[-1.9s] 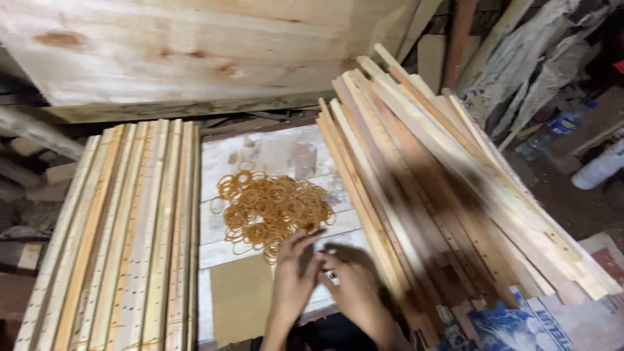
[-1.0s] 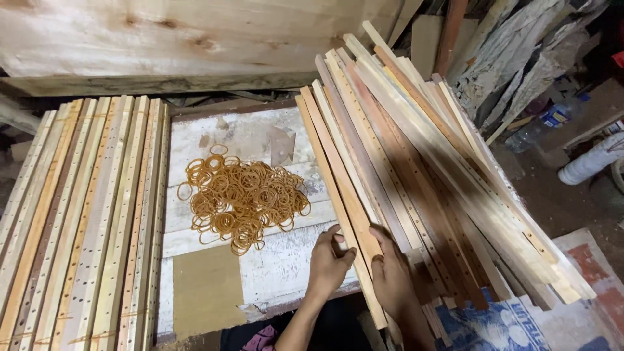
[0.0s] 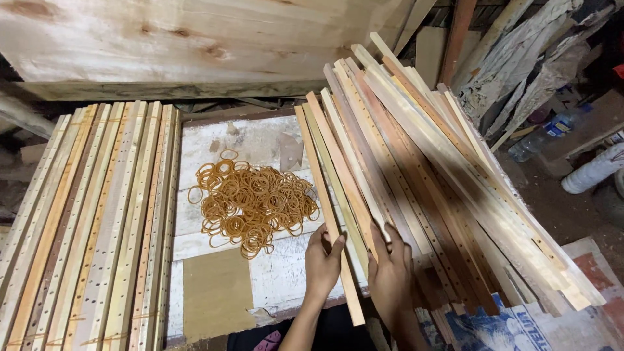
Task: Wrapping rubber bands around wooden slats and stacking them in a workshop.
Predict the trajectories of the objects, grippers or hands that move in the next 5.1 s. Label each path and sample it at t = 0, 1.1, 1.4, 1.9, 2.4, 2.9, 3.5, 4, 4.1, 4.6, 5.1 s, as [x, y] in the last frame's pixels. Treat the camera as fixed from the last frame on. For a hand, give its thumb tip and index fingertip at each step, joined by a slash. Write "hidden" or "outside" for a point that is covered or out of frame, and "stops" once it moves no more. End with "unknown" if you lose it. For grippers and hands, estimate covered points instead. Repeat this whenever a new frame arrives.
pair of drilled wooden slats: [334, 210] [327, 206] [326, 203] [301, 209] [243, 221] [104, 267] [113, 271] stops
orange rubber band: hidden hidden hidden hidden hidden hidden hidden hidden [295, 187] [291, 187] [287, 212]
left hand: [342, 238]/[333, 226] [332, 238]/[328, 229] [335, 238]/[324, 228] [312, 254]/[301, 245] [206, 308]/[198, 274] [43, 312]/[37, 282] [250, 233]/[243, 207] [253, 232]/[245, 218] [254, 232]/[246, 219] [252, 236]/[245, 222] [250, 237]/[244, 221]
right hand: [372, 259]/[373, 224] [334, 274]/[350, 241] [340, 262]/[349, 236] [318, 263]/[314, 260] [233, 217]/[229, 189] [243, 200]/[261, 175] [253, 211]/[277, 189] [298, 187]/[298, 184] [292, 187]/[292, 179] [292, 188]/[303, 169] [286, 208]/[291, 204]

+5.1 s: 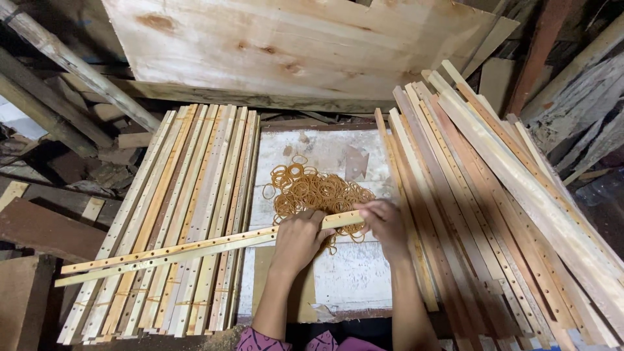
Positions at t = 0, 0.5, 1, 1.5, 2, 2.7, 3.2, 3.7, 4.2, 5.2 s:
pair of drilled wooden slats: [216, 246] [216, 246] [219, 258] [212, 261] [249, 197] [346, 130] [232, 238] [210, 249] stops
orange rubber band: [361, 214] [340, 213] hidden hidden hidden hidden [104, 274] [90, 270] stops
orange rubber band: hidden hidden hidden hidden hidden hidden hidden hidden [354, 196] [365, 221]
left hand: [329, 232]/[324, 218] [332, 219]/[322, 207] [335, 253]/[329, 230] [330, 264]/[327, 244] [312, 245]/[309, 242] [322, 249]/[314, 226] [184, 249]/[192, 234] [323, 241]/[316, 208] [325, 237]/[320, 222] [339, 234]/[327, 210]
right hand: [362, 211]/[365, 208] [381, 247]/[368, 263] [360, 229]/[359, 231] [338, 263]/[337, 246] [333, 275]/[330, 275] [346, 227]/[333, 211] [366, 201]/[362, 197] [352, 208]/[352, 204] [357, 197]/[350, 191] [372, 207]/[382, 208]

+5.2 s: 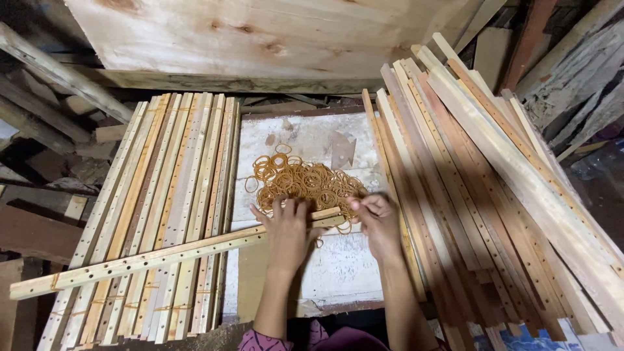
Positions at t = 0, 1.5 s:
pair of drilled wooden slats: [185, 253] [197, 270]
orange rubber band: [348, 216] [335, 252]
left hand: [322, 230]/[309, 205] [319, 263]/[311, 249]
right hand: [355, 201]/[365, 202] [345, 262]/[346, 248]

